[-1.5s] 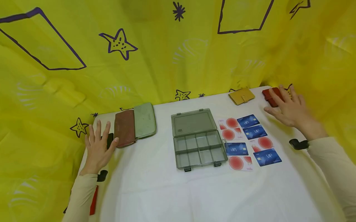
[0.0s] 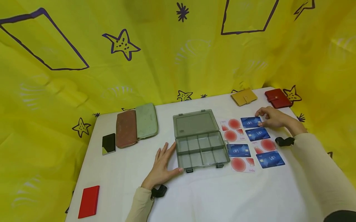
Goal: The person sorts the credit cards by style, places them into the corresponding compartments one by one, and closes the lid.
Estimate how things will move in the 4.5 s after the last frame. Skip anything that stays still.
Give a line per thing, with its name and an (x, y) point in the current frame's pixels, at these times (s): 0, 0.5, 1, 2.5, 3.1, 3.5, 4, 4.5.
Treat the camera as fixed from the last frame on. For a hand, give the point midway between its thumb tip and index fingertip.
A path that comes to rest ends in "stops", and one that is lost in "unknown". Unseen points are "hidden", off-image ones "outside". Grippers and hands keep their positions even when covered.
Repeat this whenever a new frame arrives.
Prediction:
blue VIP card: (251, 122) (256, 112) (201, 140) (192, 161) (192, 161) (192, 161) (192, 161) hidden
blue VIP card: (239, 150) (239, 150) hidden (238, 150) (239, 150) (241, 143) (218, 134) (193, 157)
right hand: (261, 120) (266, 110) (211, 138) (243, 149) (247, 149) (250, 137) (230, 135) (202, 158)

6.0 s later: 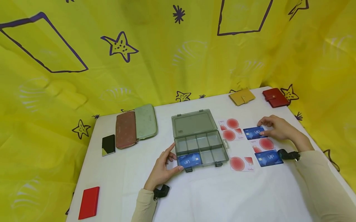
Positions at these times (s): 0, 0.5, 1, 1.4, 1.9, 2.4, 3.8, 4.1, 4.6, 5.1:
blue VIP card: (255, 133) (256, 126) (220, 135) (192, 157) (189, 161) stops
blue VIP card: (269, 158) (269, 158) (269, 158) (269, 158) (269, 158) (268, 159) (268, 164) (271, 163) (260, 146) (209, 145)
right hand: (262, 131) (265, 123) (230, 134) (201, 157) (210, 154) (275, 159) (275, 162) (277, 162) (269, 141) (217, 146)

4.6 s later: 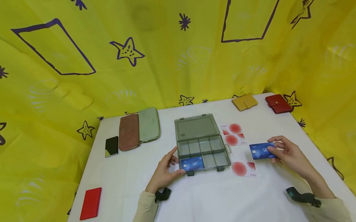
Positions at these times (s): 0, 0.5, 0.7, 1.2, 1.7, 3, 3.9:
blue VIP card: (263, 150) (211, 148) (197, 156) (192, 162) stops
white card with red circle: (232, 129) (232, 129) (232, 129) (232, 129) (232, 129) (237, 120) (215, 157)
right hand: (271, 146) (219, 150) (206, 158) (199, 163) (218, 139) (245, 119) (224, 157)

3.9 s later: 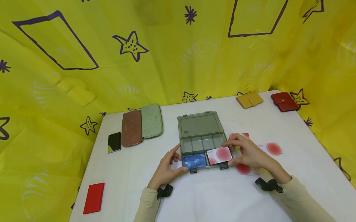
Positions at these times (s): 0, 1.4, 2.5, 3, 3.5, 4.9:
white card with red circle: (241, 136) (241, 130) (218, 159) (218, 159) (218, 159) hidden
white card with red circle: (270, 149) (270, 149) hidden (270, 150) (271, 150) (221, 157)
right hand: (228, 156) (250, 128) (242, 146) (278, 152) (279, 150) (229, 158)

